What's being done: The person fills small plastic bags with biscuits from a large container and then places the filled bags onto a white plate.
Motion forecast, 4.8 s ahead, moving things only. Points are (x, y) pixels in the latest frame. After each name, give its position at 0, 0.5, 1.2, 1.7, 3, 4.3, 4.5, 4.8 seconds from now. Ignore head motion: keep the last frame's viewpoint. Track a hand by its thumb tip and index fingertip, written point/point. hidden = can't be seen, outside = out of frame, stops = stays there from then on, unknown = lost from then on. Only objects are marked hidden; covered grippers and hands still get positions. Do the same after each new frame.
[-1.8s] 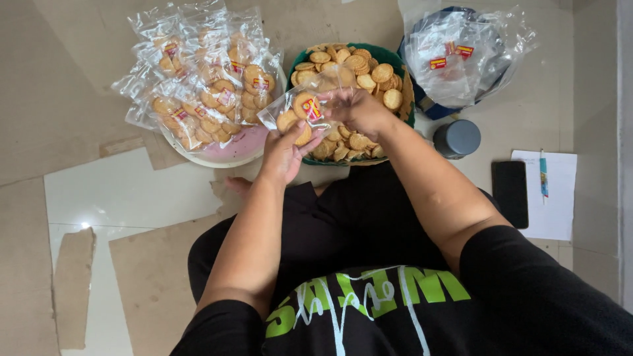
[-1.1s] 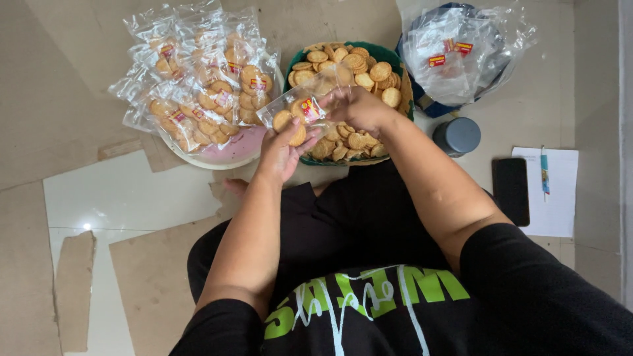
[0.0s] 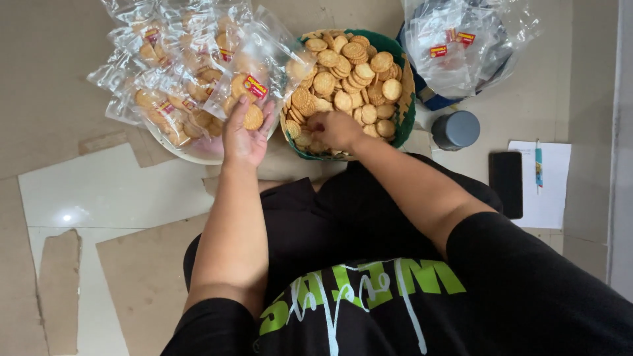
clear plastic bag with red label: (260, 81) (271, 83) (284, 97) (284, 102) (297, 111) stops
round golden biscuit: hidden hidden (355, 57) (341, 67) (316, 113) (299, 122) stops
left hand: (242, 98)/(246, 98) (258, 102)/(260, 103) (264, 112)/(266, 115) (269, 115)/(268, 117) (289, 119)/(283, 114) (284, 113)/(279, 109) (286, 114)/(282, 111) (289, 116)/(284, 109)
right hand: (312, 136)/(310, 129) (308, 152)/(309, 148) (362, 63)/(371, 47) (350, 68)/(357, 53) (326, 121)/(316, 96) (327, 121)/(315, 105) (331, 122)/(312, 110) (331, 121)/(309, 103)

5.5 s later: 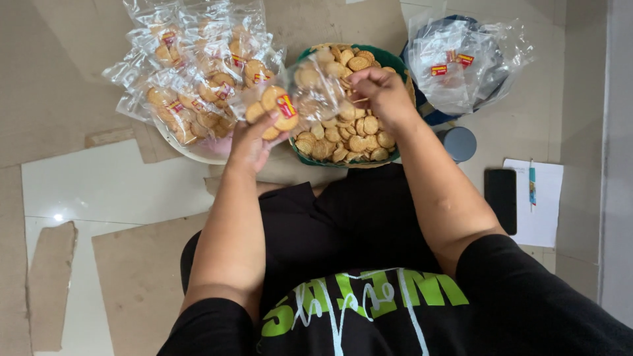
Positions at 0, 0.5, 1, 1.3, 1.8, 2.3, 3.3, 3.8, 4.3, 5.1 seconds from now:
clear plastic bag with red label: (289, 101) (268, 88) (274, 84) (275, 83) (277, 83) (279, 86) (289, 104) (293, 106) (288, 106) (297, 114)
round golden biscuit: (286, 119) (268, 111) (271, 109) (273, 108) (274, 108) (275, 110) (281, 124) (285, 125) (283, 124) (294, 131)
round golden biscuit: hidden hidden hidden hidden hidden hidden (377, 87) (354, 80) (357, 82) (318, 114)
left hand: (277, 112)/(270, 109) (256, 103)/(250, 103) (259, 100)/(253, 100) (261, 98)/(256, 98) (263, 99)/(257, 99) (264, 102)/(258, 101) (267, 120)/(271, 111) (269, 120)/(275, 116) (267, 120)/(272, 114) (286, 122)/(279, 119)
right hand: (351, 82)/(349, 78) (374, 126)/(373, 126) (377, 140)/(379, 134) (383, 143)/(379, 133) (377, 132)/(378, 127) (371, 148)/(373, 129) (389, 91)/(390, 76) (365, 86)/(372, 72) (371, 84)/(370, 67) (332, 119)/(328, 100)

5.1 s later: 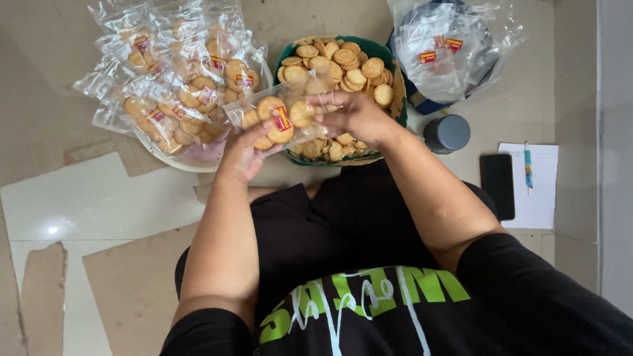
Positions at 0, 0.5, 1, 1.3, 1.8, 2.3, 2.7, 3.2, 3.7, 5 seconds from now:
clear plastic bag with red label: (282, 114) (279, 112) (286, 116) (291, 119) (287, 118) (288, 115) (288, 116) (296, 122) (293, 121) (296, 143)
round golden biscuit: (280, 131) (281, 128) (284, 130) (286, 134) (286, 131) (286, 129) (286, 130) (290, 137) (292, 134) (302, 160)
round golden biscuit: (302, 113) (305, 113) (308, 119) (311, 123) (308, 118) (311, 118) (311, 119) (318, 132) (311, 113) (292, 133)
left hand: (271, 122)/(264, 119) (275, 120)/(264, 117) (278, 121)/(269, 116) (280, 126)/(271, 119) (280, 124)/(272, 117) (281, 123)/(273, 115) (280, 122)/(273, 114) (286, 130)/(279, 121) (286, 128)/(280, 119) (302, 154)/(300, 137)
right hand: (316, 117)/(311, 98) (323, 110)/(322, 93) (324, 121)/(323, 108) (324, 136)/(316, 126) (324, 130)/(324, 116) (325, 117)/(321, 107) (326, 110)/(325, 102) (332, 131)/(325, 122) (332, 133)/(322, 110) (301, 127)/(297, 115)

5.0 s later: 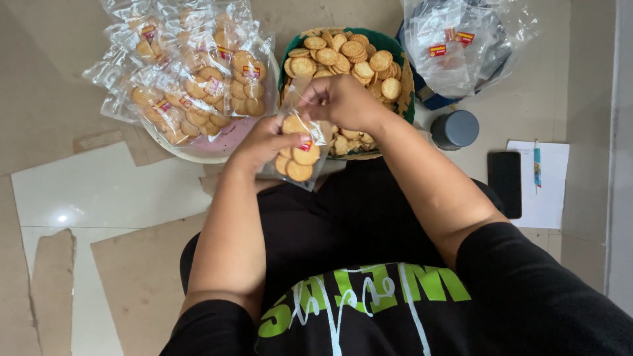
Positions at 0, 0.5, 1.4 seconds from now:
clear plastic bag with red label: (300, 135) (257, 97) (280, 120)
round golden biscuit: (306, 152) (272, 118) (292, 138)
round golden biscuit: (296, 126) (247, 98) (273, 117)
left hand: (306, 146)/(304, 129) (255, 111)/(251, 98) (280, 128)/(281, 117)
right hand: (304, 120)/(301, 107) (322, 136)/(322, 129) (349, 84)/(347, 77)

